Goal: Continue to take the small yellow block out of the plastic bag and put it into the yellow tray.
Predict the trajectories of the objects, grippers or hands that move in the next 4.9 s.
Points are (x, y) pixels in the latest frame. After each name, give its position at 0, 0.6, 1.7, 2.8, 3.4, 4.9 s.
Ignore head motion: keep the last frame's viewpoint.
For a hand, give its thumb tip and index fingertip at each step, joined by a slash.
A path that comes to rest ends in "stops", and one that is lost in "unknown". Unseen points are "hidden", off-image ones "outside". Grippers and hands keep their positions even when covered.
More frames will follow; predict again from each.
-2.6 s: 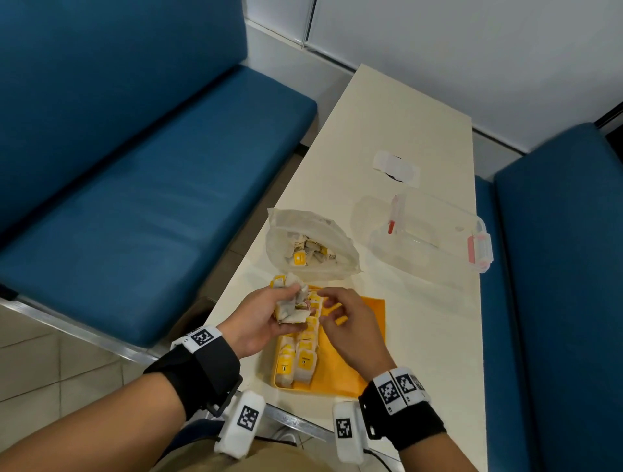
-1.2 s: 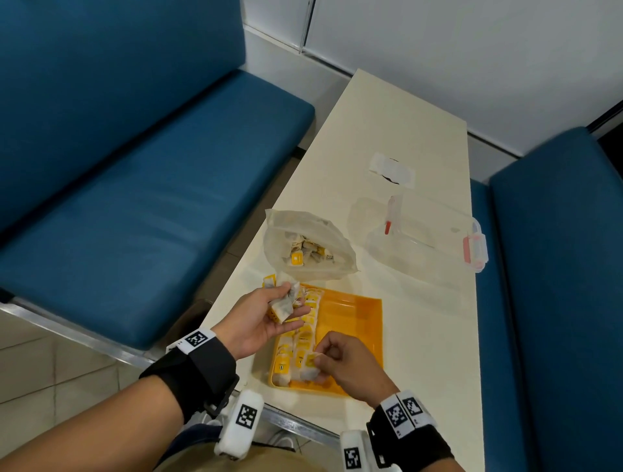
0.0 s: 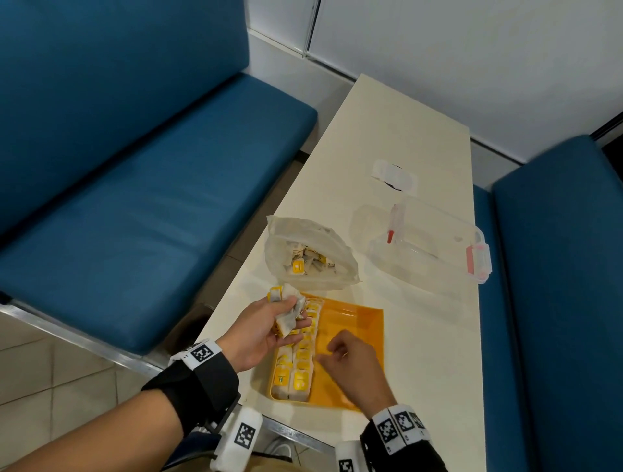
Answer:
yellow tray: (329, 350) (311, 355) (303, 358) stops
bunch of yellow-tagged tea bags: (287, 309) (271, 314) (290, 312) (259, 309) (261, 310) (271, 334)
yellow-tagged tea bag: hidden hidden (317, 313) (310, 320) (303, 311) hidden
left hand: (295, 298)/(302, 300) (285, 305)/(291, 306) (308, 301)/(315, 300) (277, 293)/(280, 295) (278, 295)/(282, 296) (293, 299)/(305, 318)
right hand: (317, 357)/(329, 350) (360, 332)/(365, 329) (318, 309)/(321, 310) (314, 315)/(312, 316) (313, 303)/(314, 304) (299, 324)/(291, 315)

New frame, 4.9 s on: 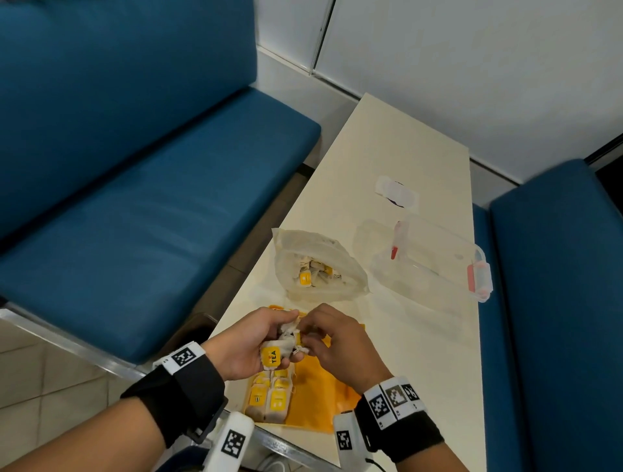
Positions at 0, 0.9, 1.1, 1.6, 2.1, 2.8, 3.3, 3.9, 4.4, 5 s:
bunch of yellow-tagged tea bags: (278, 347) (262, 333) (263, 334) (262, 336) (264, 335) (283, 323) (283, 312) (276, 312) (279, 314) (293, 305)
yellow-tagged tea bag: (297, 339) (317, 342) (313, 340) (310, 332) (307, 333) (308, 331) stops
yellow-tagged tea bag: hidden hidden hidden hidden hidden (284, 338) (315, 310) (309, 338) (308, 331) hidden
left hand: (301, 313)/(312, 333) (279, 298)/(291, 312) (278, 298)/(291, 313) (277, 302)/(289, 316) (279, 300)/(291, 315) (297, 297)/(310, 313) (285, 287)/(299, 303) (282, 287)/(295, 302) (283, 288)/(298, 304) (291, 285)/(315, 292)
right hand: (305, 338)/(298, 329) (323, 343)/(325, 339) (320, 345)/(322, 339) (315, 332)/(314, 333) (310, 330)/(307, 336) (286, 341)/(270, 323) (326, 317)/(328, 314) (312, 344)/(314, 339) (312, 336)/(318, 334) (309, 319)/(312, 317)

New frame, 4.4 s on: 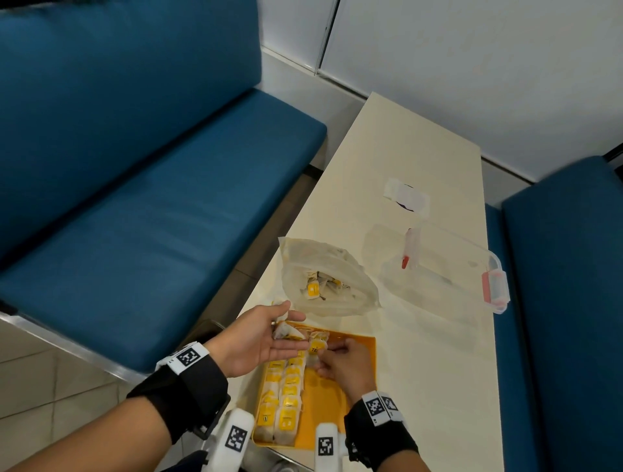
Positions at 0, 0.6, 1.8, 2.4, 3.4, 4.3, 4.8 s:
bunch of yellow-tagged tea bags: (287, 331) (302, 322) hidden hidden hidden hidden hidden
yellow-tagged tea bag: hidden (312, 329) (334, 331) (319, 369) (316, 360) stops
yellow-tagged tea bag: hidden hidden (310, 319) (288, 313) (310, 324) (330, 318) (335, 350)
left hand: (290, 304)/(306, 319) (298, 301)/(324, 307) (324, 322)/(337, 327) (298, 314)/(310, 321) (310, 327)/(324, 322) (328, 322)/(332, 321) (293, 314)/(294, 305)
right hand: (321, 351)/(327, 349) (318, 337)/(321, 334) (341, 333)/(339, 329) (325, 368)/(330, 361) (323, 312)/(324, 321) (333, 323)/(337, 318) (340, 348)/(342, 349)

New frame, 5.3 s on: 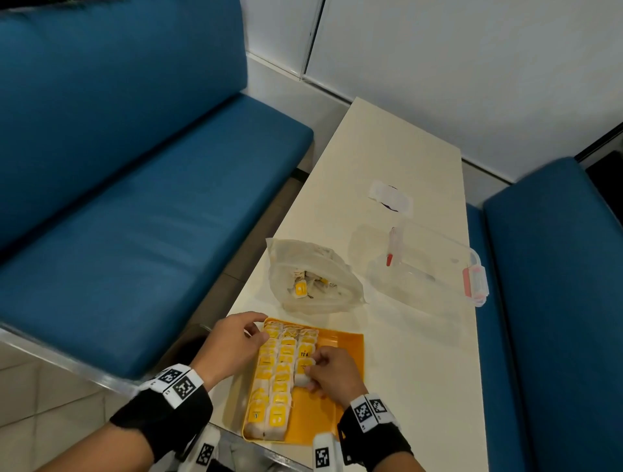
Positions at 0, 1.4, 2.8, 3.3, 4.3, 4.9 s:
clear plastic bag: (313, 277) (321, 258) (327, 275) (321, 277) (319, 271) (314, 273)
bunch of yellow-tagged tea bags: hidden hidden hidden hidden (331, 271) (295, 283)
left hand: (267, 329)/(267, 313) (320, 265)/(325, 273) (329, 288)/(329, 288) (318, 295)/(323, 291) (324, 270)/(349, 262) (303, 280)/(311, 264)
right hand: (308, 369)/(307, 368) (359, 259)/(364, 265) (362, 279)/(362, 282) (357, 278)/(358, 281) (365, 273)/(366, 277) (352, 298)/(347, 283)

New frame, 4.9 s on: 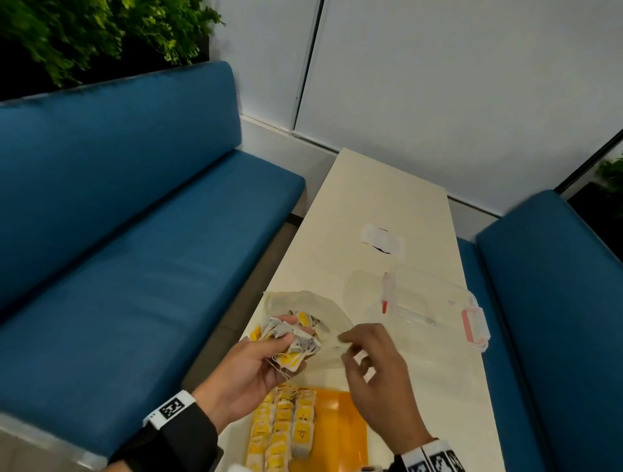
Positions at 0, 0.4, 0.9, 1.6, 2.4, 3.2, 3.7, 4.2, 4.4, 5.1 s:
bunch of yellow-tagged tea bags: (286, 344) (290, 362) (275, 373) (238, 371) hidden (250, 375) (243, 406) (244, 405) (245, 404) (262, 401)
yellow-tagged tea bag: hidden (299, 375) (306, 377) (336, 393) outside outside (306, 456) (302, 445) (301, 442) (295, 453)
yellow-tagged tea bag: hidden hidden hidden (290, 434) (306, 429) (285, 390) (279, 410) (279, 409) (280, 407) (296, 414)
left hand: (294, 340)/(302, 321) (302, 355)/(310, 339) (299, 371)/(299, 352) (268, 364)/(263, 362) (286, 419)/(304, 407) (279, 393)/(263, 380) (274, 418)/(262, 402) (275, 416)/(263, 404) (275, 412)/(264, 401) (294, 416)/(293, 408)
right hand: (346, 356)/(338, 341) (302, 389)/(303, 366) (312, 393)/(315, 367) (344, 396)/(342, 376) outside (330, 466)/(323, 464) (308, 454)/(303, 448) (308, 450)/(307, 440) (305, 438)/(306, 433) (312, 413)/(300, 405)

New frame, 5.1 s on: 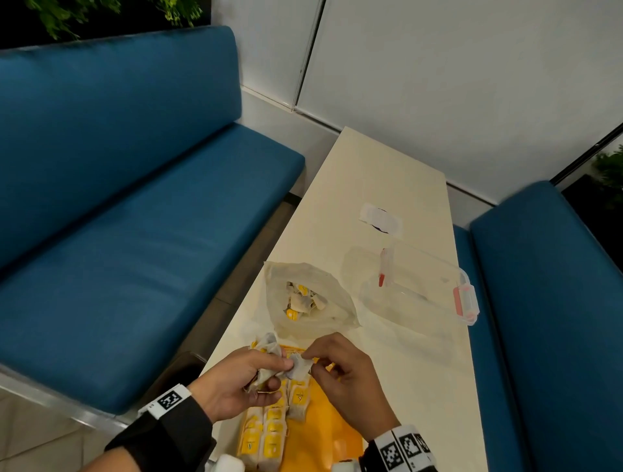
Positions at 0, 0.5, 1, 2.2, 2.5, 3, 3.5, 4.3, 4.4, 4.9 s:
bunch of yellow-tagged tea bags: (265, 356) (250, 347) (250, 356) (252, 359) (252, 360) (252, 358) (255, 356) (274, 357) (275, 358) (273, 363)
yellow-tagged tea bag: (299, 366) (313, 362) (308, 410) (296, 413) (295, 410) stops
left hand: (295, 371)/(293, 364) (281, 354)/(274, 347) (278, 362)/(271, 357) (280, 366)/(269, 359) (281, 368)/(269, 359) (281, 369)/(269, 356) (281, 357)/(283, 361) (283, 330)/(294, 342) (284, 331)/(295, 343) (285, 342)/(295, 350)
right hand: (312, 367)/(302, 359) (325, 364)/(329, 364) (318, 401)/(320, 401) (294, 416)/(304, 403) (292, 409)/(300, 404) (294, 401)/(294, 381) (310, 376)/(317, 354) (295, 372)/(286, 361) (295, 371)/(287, 365) (299, 364)/(292, 357)

